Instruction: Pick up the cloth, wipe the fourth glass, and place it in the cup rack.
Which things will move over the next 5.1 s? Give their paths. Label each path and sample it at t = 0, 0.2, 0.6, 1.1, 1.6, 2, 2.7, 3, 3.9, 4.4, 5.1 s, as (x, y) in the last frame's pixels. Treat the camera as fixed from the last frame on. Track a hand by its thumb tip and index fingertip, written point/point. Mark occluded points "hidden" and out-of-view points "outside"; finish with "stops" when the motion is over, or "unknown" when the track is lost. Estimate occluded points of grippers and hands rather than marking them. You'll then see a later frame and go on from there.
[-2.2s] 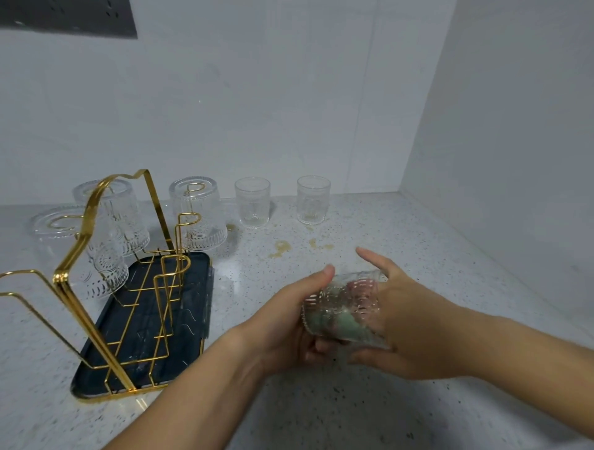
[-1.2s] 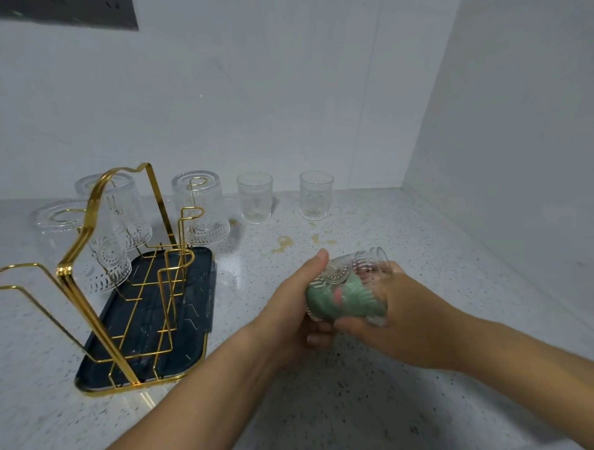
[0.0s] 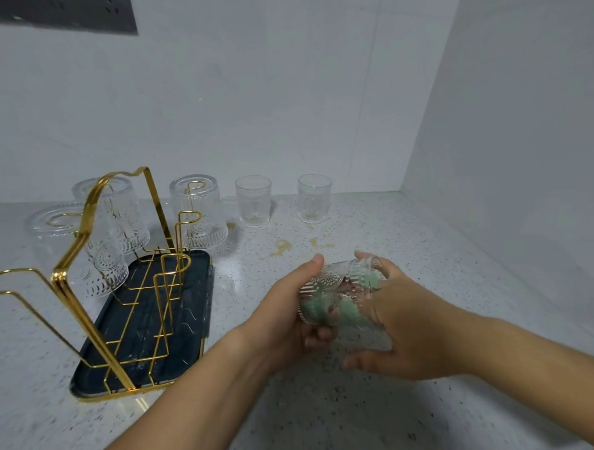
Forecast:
clear embossed glass: (340, 297) (351, 282) (345, 306) (341, 281) (323, 266) (332, 273) (321, 277) (336, 275) (319, 282) (326, 271) (333, 278)
green and pink cloth: (340, 301) (351, 291) (344, 312) (344, 285) (360, 256) (344, 268) (337, 266) (353, 263) (325, 278) (340, 257) (364, 248)
left hand: (329, 258)/(348, 298) (328, 244)/(367, 287) (337, 263)/(357, 308) (329, 253)/(356, 281) (305, 246)/(311, 259) (318, 241)/(326, 262) (302, 249)/(327, 267) (339, 250)/(332, 258) (308, 250)/(342, 285) (326, 241)/(345, 277) (335, 262)/(368, 279)
right hand: (334, 361)/(340, 342) (340, 301)/(337, 323) (334, 342)/(322, 331) (335, 308)/(329, 307) (389, 220)/(364, 264) (349, 262)/(354, 250) (345, 248)/(343, 288) (363, 235)/(361, 281) (329, 266)/(337, 299) (344, 240)/(350, 277) (373, 230)/(360, 254)

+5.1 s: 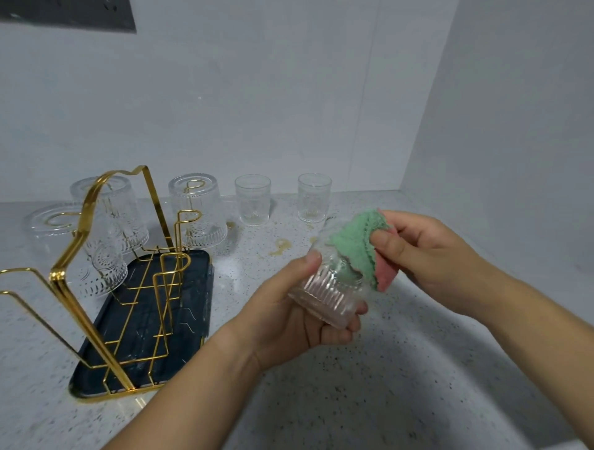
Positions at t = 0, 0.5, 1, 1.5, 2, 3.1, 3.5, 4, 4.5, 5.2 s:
clear embossed glass: (334, 276) (302, 248) (292, 255) (275, 251) (271, 247) (306, 292) (297, 284) (301, 217) (236, 180) (186, 208)
green and pink cloth: (365, 247) (365, 260) (334, 256) (327, 264) (313, 276) (362, 327) (372, 338) stops
left hand: (336, 261)/(369, 278) (327, 255)/(324, 242) (319, 258)/(312, 239) (313, 245)/(297, 238) (303, 251)/(278, 240) (346, 302)/(313, 267) (336, 294)/(307, 263) (308, 222)/(249, 167) (248, 173)/(237, 144) (179, 188)/(180, 160)
right hand: (374, 229)/(361, 252) (410, 218)/(354, 236) (335, 243)/(289, 238) (333, 253)/(299, 248) (318, 262)/(276, 266) (374, 325)/(357, 344) (347, 273)/(323, 296) (329, 195)/(293, 210) (218, 122)/(238, 120) (168, 163)/(197, 159)

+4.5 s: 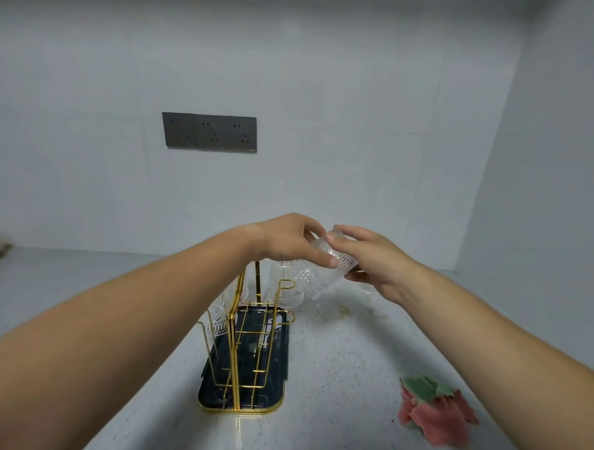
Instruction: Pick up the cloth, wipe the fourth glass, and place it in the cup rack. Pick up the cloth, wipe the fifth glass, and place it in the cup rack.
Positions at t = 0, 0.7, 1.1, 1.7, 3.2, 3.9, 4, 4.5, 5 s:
clear embossed glass: (325, 264) (289, 279) (282, 292) (281, 304) (288, 306) stops
clear embossed glass: (372, 271) (372, 271) (372, 271) (372, 271) (372, 271) (372, 271) (372, 271) (374, 270) (384, 269)
left hand: (336, 263)/(326, 239) (291, 268)/(288, 247) (282, 240)/(280, 254) (289, 254)/(278, 270) (301, 256)/(284, 270) (377, 241)/(365, 253) (374, 253)/(362, 264) (377, 249)/(354, 253) (377, 258)/(374, 255)
right hand: (322, 232)/(329, 225) (284, 250)/(297, 245) (268, 278)/(283, 251) (263, 295)/(272, 260) (274, 301)/(296, 262) (391, 288)/(401, 273) (390, 289)/(399, 273) (373, 282)/(379, 261) (385, 274)/(387, 257)

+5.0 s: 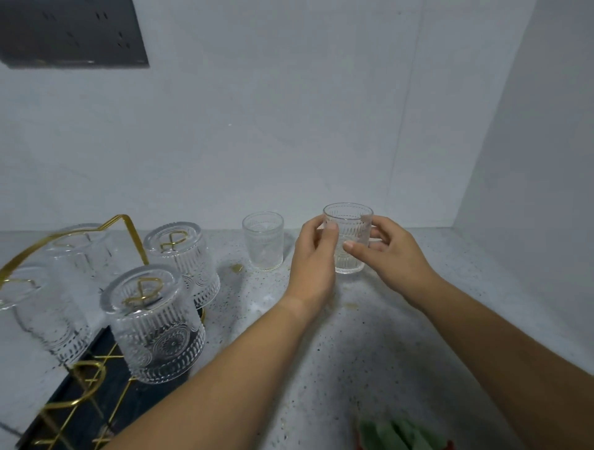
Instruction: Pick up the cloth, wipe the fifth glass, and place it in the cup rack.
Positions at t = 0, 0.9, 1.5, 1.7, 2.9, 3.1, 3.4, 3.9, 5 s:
green and pink cloth: (401, 436) (389, 419) (328, 339) (353, 300) (356, 294) (339, 356) (363, 297) (364, 295) (350, 333)
clear embossed glass: (347, 238) (304, 366) (289, 371) (298, 388) (307, 395) (289, 381) (319, 387) (317, 379) (301, 375)
left hand: (333, 223)/(333, 218) (293, 363)/(309, 345) (284, 353)/(312, 332) (298, 370)/(322, 335) (304, 376)/(331, 346) (296, 378)/(294, 349) (295, 355)/(340, 349) (278, 341)/(335, 345) (271, 338)/(329, 355)
right hand: (346, 246)/(352, 220) outside (293, 423)/(314, 336) (318, 359)/(341, 296) (338, 354)/(314, 312) outside/(291, 369) (349, 348)/(327, 301) (341, 347)/(322, 300) (319, 399)/(315, 339)

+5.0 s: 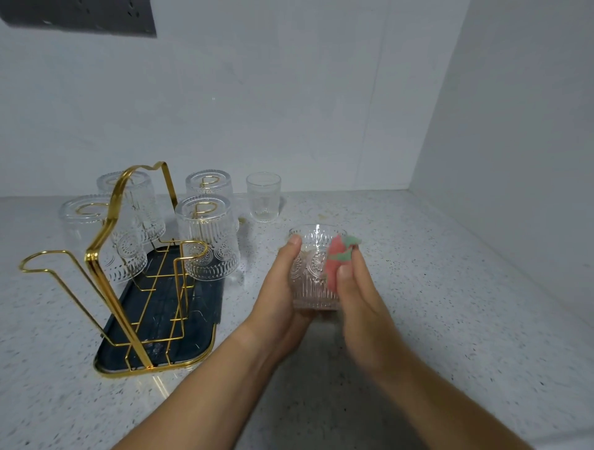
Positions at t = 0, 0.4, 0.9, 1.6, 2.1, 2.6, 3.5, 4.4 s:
green and pink cloth: (339, 260) (332, 257) (327, 229) (331, 220) (336, 290) (346, 313) (321, 296) (339, 278)
clear embossed glass: (316, 267) (310, 266) (312, 262) (334, 276) (339, 289) (357, 303) (337, 282) (345, 270)
left hand: (299, 238)/(338, 247) (315, 234)/(311, 247) (296, 235)/(334, 242) (331, 245)/(352, 251) (350, 257)/(349, 267) (367, 281)/(366, 288) (335, 249)/(359, 270) (332, 253)/(338, 255)
right hand: (339, 260)/(329, 235) (333, 261)/(327, 233) (330, 231)/(345, 199) (347, 215)/(330, 223) (351, 272)/(324, 303) (367, 369)/(352, 356) (326, 329)/(336, 336) (337, 249)/(327, 289)

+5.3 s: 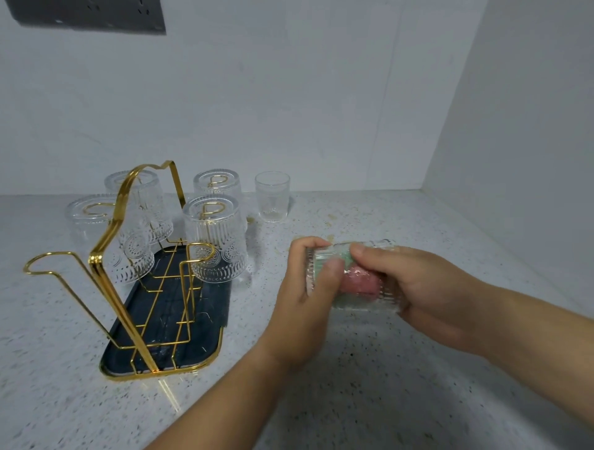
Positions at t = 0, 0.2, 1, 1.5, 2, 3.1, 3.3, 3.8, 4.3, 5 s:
green and pink cloth: (351, 277) (332, 288) (346, 288) (380, 265) (344, 266) (350, 281) (375, 272) (357, 283) (356, 284) (357, 275)
clear embossed glass: (356, 276) (344, 277) (347, 280) (339, 269) (337, 269) (342, 278) (362, 273) (349, 280) (350, 281) (351, 275)
left hand: (343, 253)/(335, 254) (325, 242)/(352, 272) (329, 249)/(344, 279) (319, 242)/(324, 260) (316, 243)/(331, 261) (323, 249)/(348, 278) (359, 250)/(363, 269) (336, 245)/(368, 296) (338, 250)/(371, 287) (338, 242)/(383, 286)
right hand: (348, 252)/(325, 281) (329, 320)/(323, 322) (350, 315)/(339, 311) (414, 228)/(383, 279) (368, 235)/(362, 277) (356, 273)/(350, 288) (387, 249)/(374, 278) (368, 269)/(374, 296) (364, 266)/(365, 297) (366, 255)/(365, 284)

